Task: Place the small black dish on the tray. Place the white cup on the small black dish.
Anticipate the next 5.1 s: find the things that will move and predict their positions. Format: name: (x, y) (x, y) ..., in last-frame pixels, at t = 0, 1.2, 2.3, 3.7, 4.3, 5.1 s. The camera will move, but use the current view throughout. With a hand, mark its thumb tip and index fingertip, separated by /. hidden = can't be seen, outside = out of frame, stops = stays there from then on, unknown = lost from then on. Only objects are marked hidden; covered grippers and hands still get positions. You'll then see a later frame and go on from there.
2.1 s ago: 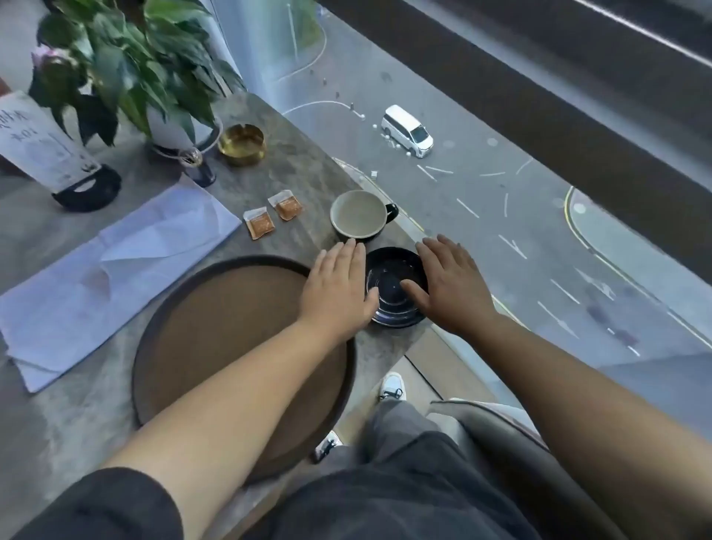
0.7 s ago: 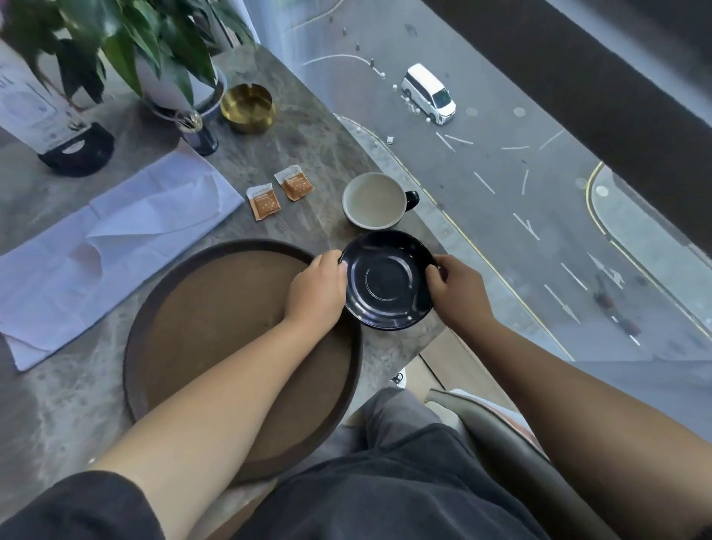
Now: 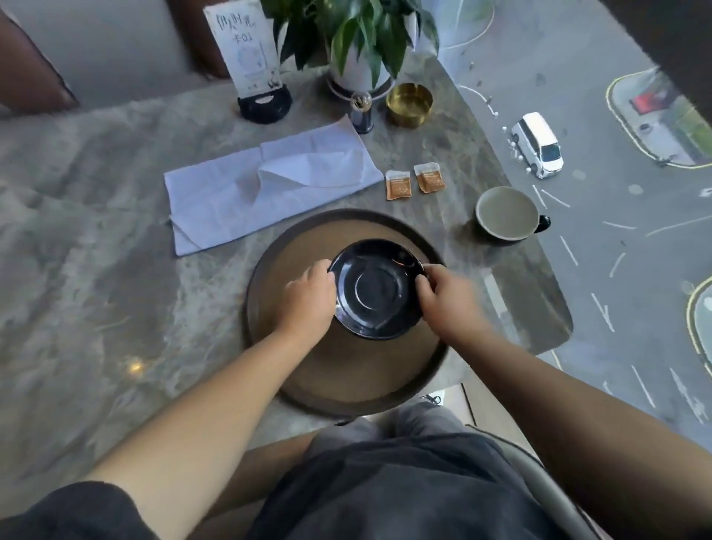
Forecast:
small black dish: (377, 288) (300, 336) stops
white cup with black exterior: (506, 216) (506, 216) (506, 216) (502, 215) (432, 245) (300, 321)
left hand: (327, 272)/(329, 276) (251, 332)/(247, 336) (425, 268)/(418, 236) (490, 239)/(479, 190) (421, 277)/(405, 219) (297, 360)/(263, 305)
right hand: (421, 276)/(415, 277) (335, 317)/(339, 310) (470, 270)/(489, 258) (502, 248)/(525, 208) (440, 284)/(458, 228) (320, 356)/(323, 292)

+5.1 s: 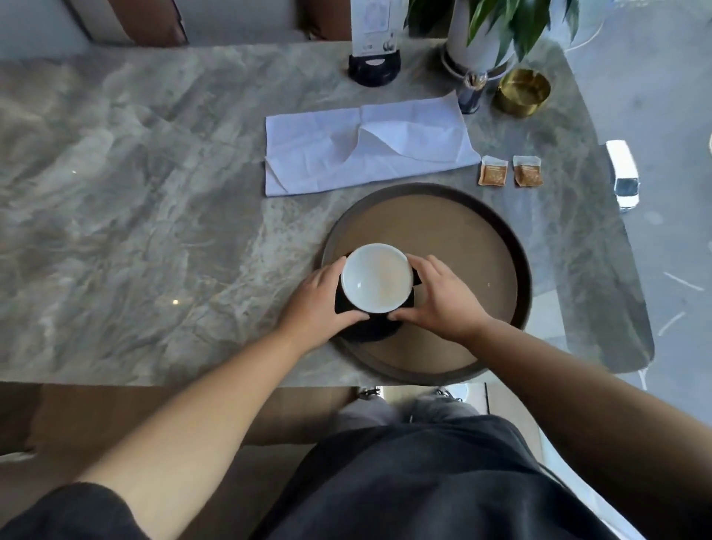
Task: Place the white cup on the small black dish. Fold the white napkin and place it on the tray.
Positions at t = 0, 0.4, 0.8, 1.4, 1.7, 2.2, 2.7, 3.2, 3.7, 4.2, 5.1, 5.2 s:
white cup with black exterior: (377, 279) (363, 284) stops
left hand: (365, 315)/(344, 256) (352, 319)/(329, 262) (351, 322)/(328, 264) (352, 269)/(334, 221) (391, 222)/(380, 182) (349, 194)/(343, 166) (313, 190)/(305, 177) (278, 187)/(283, 181) (262, 179)/(268, 175) (268, 114)/(264, 123) (336, 163)/(319, 144) (336, 162)/(319, 143)
right hand: (389, 317)/(404, 257) (375, 320)/(391, 263) (375, 323)/(393, 266) (406, 278)/(425, 234) (444, 229)/(464, 205) (450, 171)/(452, 156) (450, 158)/(450, 163) (461, 144)/(463, 147) (505, 141)/(506, 148) (453, 88)/(462, 88) (438, 141)/(448, 123) (451, 132)/(468, 118)

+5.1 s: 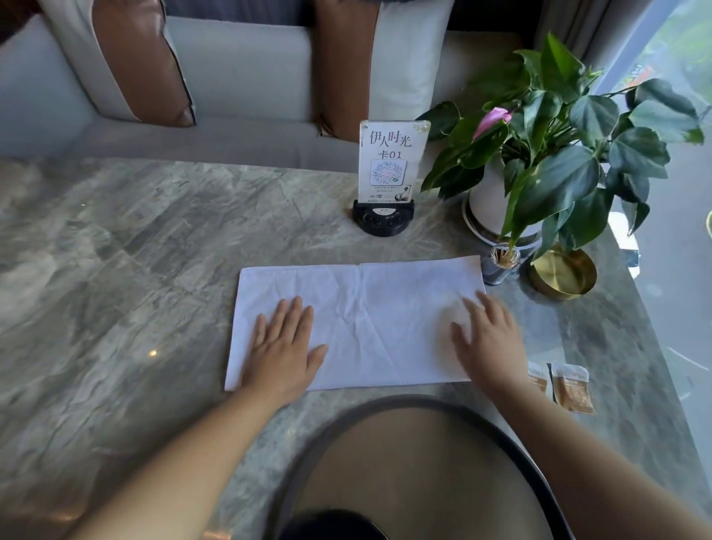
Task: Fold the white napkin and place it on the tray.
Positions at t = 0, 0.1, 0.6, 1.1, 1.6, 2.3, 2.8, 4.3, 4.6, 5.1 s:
white cloth napkin: (362, 324) (362, 324) (368, 329) (327, 333) (329, 328) (291, 341) (290, 341) (367, 319) stops
left hand: (321, 345)/(305, 306) (321, 345)/(305, 306) (313, 357)/(297, 318) (289, 373)/(271, 338) (289, 374)/(271, 337) (245, 409)/(238, 371) (238, 386)/(235, 352) (335, 409)/(341, 383) (324, 405)/(329, 388) (320, 394)/(322, 378)
right hand: (455, 326)/(468, 301) (472, 316)/(494, 297) (474, 308)/(475, 312) (396, 275)/(400, 275) (319, 353)/(348, 336) (242, 384)/(245, 379) (308, 339)/(306, 332) (438, 366)/(439, 350) (446, 362)/(430, 354) (441, 341)/(434, 332)

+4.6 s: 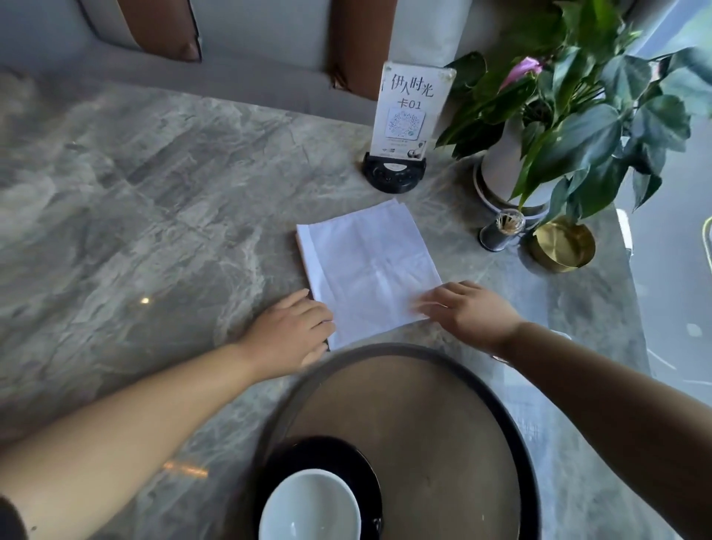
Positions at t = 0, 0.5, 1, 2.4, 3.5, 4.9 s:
white cloth napkin: (369, 273) (372, 270) (370, 264) (378, 264) (387, 270) (379, 285)
left hand: (319, 347)/(325, 331) (316, 336)/(319, 321) (308, 291)/(308, 298) (358, 271)/(350, 233) (363, 282)/(354, 242) (354, 307)/(350, 267)
right hand: (439, 318)/(425, 310) (438, 296)/(433, 287) (428, 292)/(434, 289) (426, 253)/(441, 239) (435, 237)/(438, 240) (391, 262)/(396, 252)

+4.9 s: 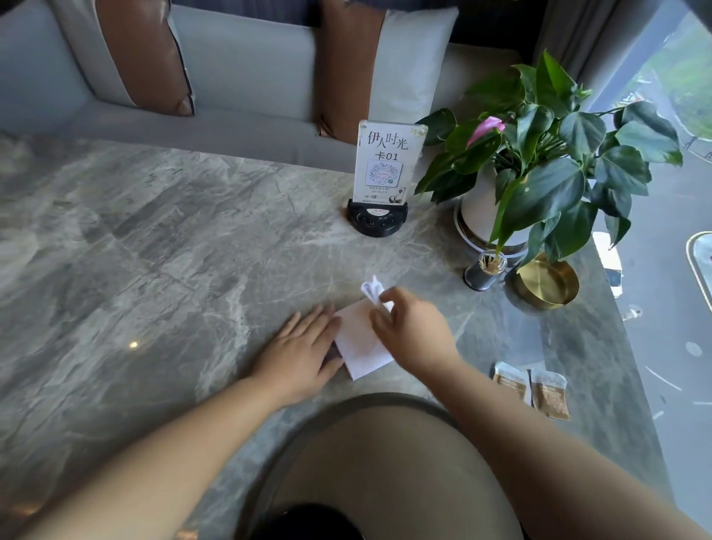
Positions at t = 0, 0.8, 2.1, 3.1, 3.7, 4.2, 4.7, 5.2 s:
white cloth napkin: (366, 332) (369, 337) (379, 330) outside outside outside outside outside
left hand: (342, 355)/(336, 313) (356, 323)/(372, 295) (357, 316)/(340, 281) outside outside outside outside outside
right hand: (376, 309)/(381, 298) (376, 383)/(355, 365) (404, 317)/(422, 313) outside outside outside outside outside/(583, 535)

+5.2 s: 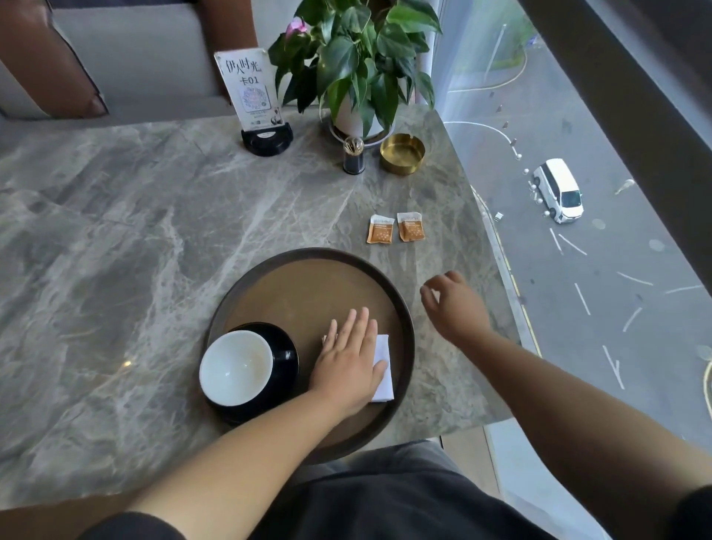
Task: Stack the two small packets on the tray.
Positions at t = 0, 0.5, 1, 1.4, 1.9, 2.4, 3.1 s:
small orange and white packet: (411, 227) (410, 227) (403, 219) (379, 228) (389, 226) (383, 265) (376, 292)
small orange and white packet: (380, 229) (380, 229) (380, 229) (380, 229) (387, 228) (383, 267) (375, 294)
left hand: (383, 356)/(370, 315) (382, 354)/(364, 323) (381, 356)/(363, 326) (381, 357)/(364, 327) (379, 358)/(363, 329) (374, 250)/(377, 252) (369, 281)/(375, 277)
right hand: (424, 286)/(425, 291) (418, 226)/(427, 226) (401, 216)/(410, 224) (382, 224)/(385, 228) (385, 219)/(400, 216) (383, 259)/(386, 260) (384, 287)/(383, 290)

